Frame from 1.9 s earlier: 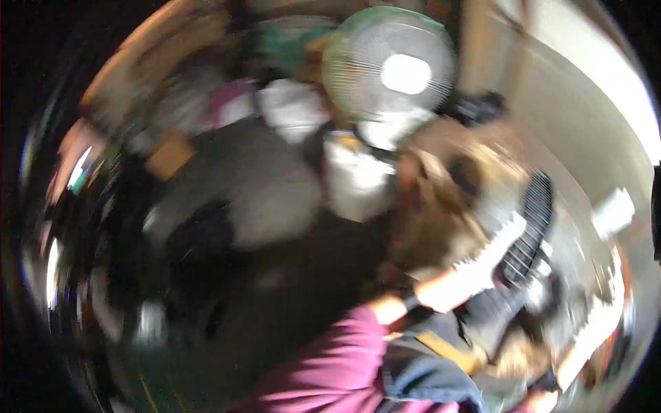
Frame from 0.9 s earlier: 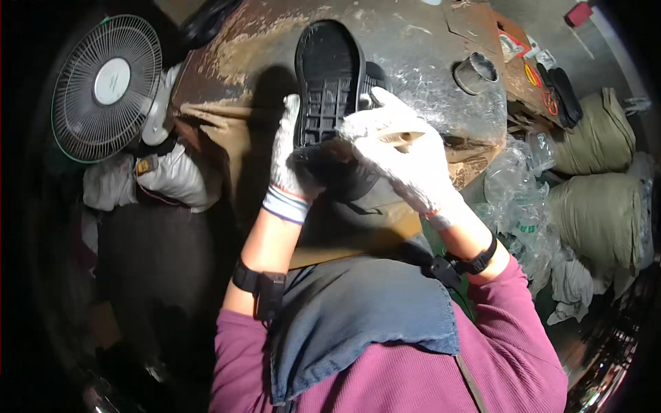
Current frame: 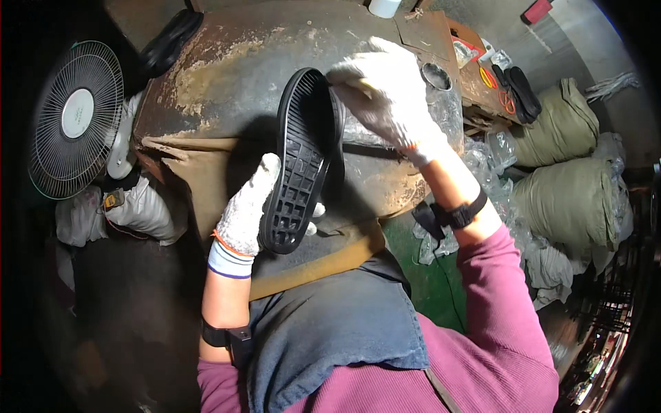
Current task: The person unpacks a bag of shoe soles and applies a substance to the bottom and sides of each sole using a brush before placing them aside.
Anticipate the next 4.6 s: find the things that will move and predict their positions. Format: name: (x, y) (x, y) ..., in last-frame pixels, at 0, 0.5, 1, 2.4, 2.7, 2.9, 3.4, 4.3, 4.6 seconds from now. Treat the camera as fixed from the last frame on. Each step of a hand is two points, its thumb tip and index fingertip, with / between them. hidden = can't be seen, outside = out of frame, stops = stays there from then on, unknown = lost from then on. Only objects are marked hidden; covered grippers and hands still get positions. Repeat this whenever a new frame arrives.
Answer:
wooden-handled brush: (356, 85) (344, 91) (319, 88) (315, 118) (277, 112) (305, 94) (437, 63) (465, 66) (384, 57)
black rubber shoe sole: (302, 160) (291, 164) (289, 163) (277, 153) (219, 233) (119, 325) hidden hidden hidden
black rubber shoe sole: (336, 155) (336, 155) (336, 155) (336, 155) (336, 155) (336, 155) (336, 155) (274, 97) (332, 120)
left hand: (283, 172)/(310, 176) (252, 157)/(309, 153) (252, 153)/(312, 150) (286, 175)/(287, 171) (195, 244)/(230, 232) (135, 352)/(129, 310) (306, 172)/(281, 138) (228, 117)/(296, 97) (286, 119)/(339, 114)
right hand: (341, 88)/(335, 80) (333, 95)/(330, 84) (322, 97)/(317, 83) (317, 133)/(309, 120) (286, 107)/(283, 97) (312, 91)/(308, 80) (436, 64)/(436, 55) (475, 75)/(473, 66) (403, 57)/(396, 48)

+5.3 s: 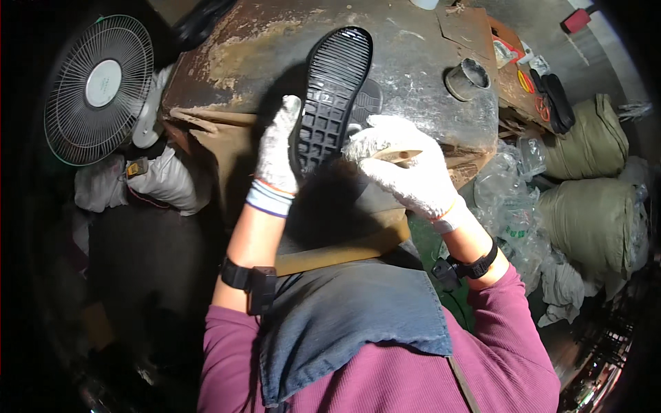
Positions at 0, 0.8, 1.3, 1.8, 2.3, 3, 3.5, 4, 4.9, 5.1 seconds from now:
wooden-handled brush: (374, 159) (404, 104) (397, 73) (377, 71) (323, 185) (365, 67) (352, 68) (357, 68) (303, 177) (303, 169)
black rubber shoe sole: (328, 103) (344, 134) (336, 136) (333, 137) (305, 128) (317, 140) (311, 142) (311, 143) (236, 128) (255, 124)
left hand: (288, 98)/(335, 96) (293, 134)/(343, 137) (292, 130)/(351, 125) (292, 134)/(352, 126) (270, 141)/(317, 120) (273, 143)/(336, 132) (266, 145)/(326, 129) (267, 145)/(328, 133) (199, 148)/(258, 119) (225, 144)/(266, 123)
right hand: (361, 167)/(357, 154) (395, 104)/(392, 93) (391, 75)/(389, 65) (373, 83)/(366, 70) (332, 198)/(318, 181) (355, 70)/(354, 56) (345, 72)/(344, 58) (350, 71)/(349, 57) (311, 186)/(305, 174) (297, 180)/(295, 167)

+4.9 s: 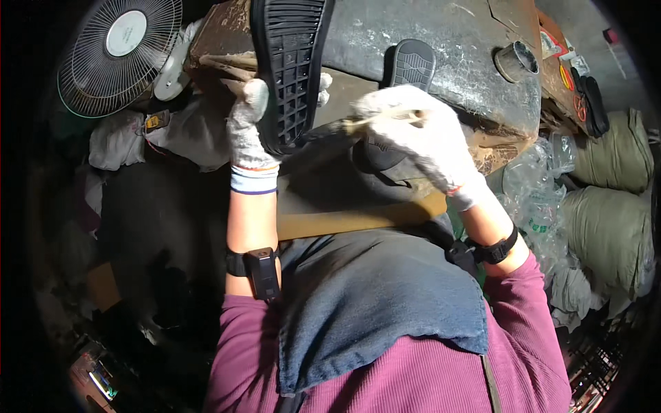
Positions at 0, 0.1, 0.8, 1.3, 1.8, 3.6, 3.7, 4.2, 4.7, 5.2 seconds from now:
wooden-handled brush: (362, 123) (360, 116) (401, 23) (388, 10) (360, 30) (356, 134) (402, 108) (405, 57) (495, 49) (551, 69)
black rubber shoe sole: (290, 62) (312, 60) (340, 84) (336, 88) (329, 102) (329, 85) (353, 94) (149, 266) hidden hidden
black rubber shoe sole: (401, 101) (401, 101) (401, 101) (401, 101) (401, 101) (401, 101) (401, 101) (401, 101) (401, 101) (405, 46)
left hand: (241, 82)/(310, 61) (272, 80)/(317, 67) (312, 92)/(335, 90) (285, 93)/(353, 87) (283, 104)/(349, 90) (316, 114)/(313, 89) (350, 131)/(338, 103) (160, 298)/(167, 256) (398, 112)/(375, 72) (378, 83)/(387, 33)
right hand: (370, 133)/(363, 120) (353, 126)/(350, 113) (391, 29)/(396, 21) (377, 13)/(376, 4) (364, 34)/(363, 23) (345, 141)/(348, 122) (377, 121)/(377, 103) (428, 61)/(416, 51) (506, 66)/(506, 51) (550, 68)/(550, 62)

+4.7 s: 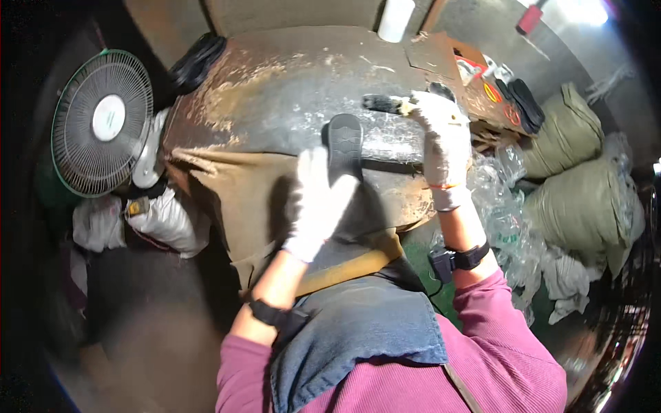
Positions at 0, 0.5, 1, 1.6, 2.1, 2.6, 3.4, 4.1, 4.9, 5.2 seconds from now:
wooden-handled brush: (405, 105) (469, 96) (439, 95) (464, 80) (401, 100) (377, 180) (402, 107) (366, 143) (338, 206) (328, 190)
black rubber shoe sole: (345, 170) (328, 126) (306, 117) (332, 103) (363, 153) (344, 118) (354, 169) (338, 176) (297, 143) (292, 128)
left hand: (341, 182)/(316, 151) (319, 161)/(320, 115) (302, 149)/(287, 118) (304, 103)/(345, 105) (326, 138)/(375, 151) (331, 132)/(337, 123) (323, 158)/(361, 171) (307, 167)/(352, 168) (272, 151)/(319, 140) (263, 150)/(285, 138)
right hand: (416, 117)/(415, 103) (465, 97)/(465, 91) (443, 98)/(440, 97) (467, 91)/(466, 80) (402, 104)/(399, 91) (376, 183)/(372, 172) (392, 110)/(389, 102) (366, 152)/(363, 145) (344, 214)/(334, 200) (335, 190)/(328, 181)

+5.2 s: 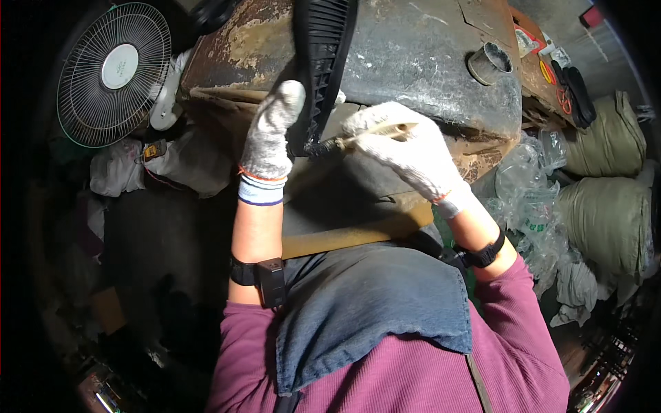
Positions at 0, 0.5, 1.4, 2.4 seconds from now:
wooden-handled brush: (356, 138) (395, 60) (496, 39) (489, 49)
black rubber shoe sole: (321, 67) (345, 118) hidden hidden
left hand: (286, 89)/(313, 77) (344, 151)/(348, 142) (192, 164)/(208, 140) (176, 46)/(177, 40)
right hand: (364, 140)/(358, 128) (403, 61)/(399, 50) (494, 47)/(505, 33) (352, 71)/(354, 61)

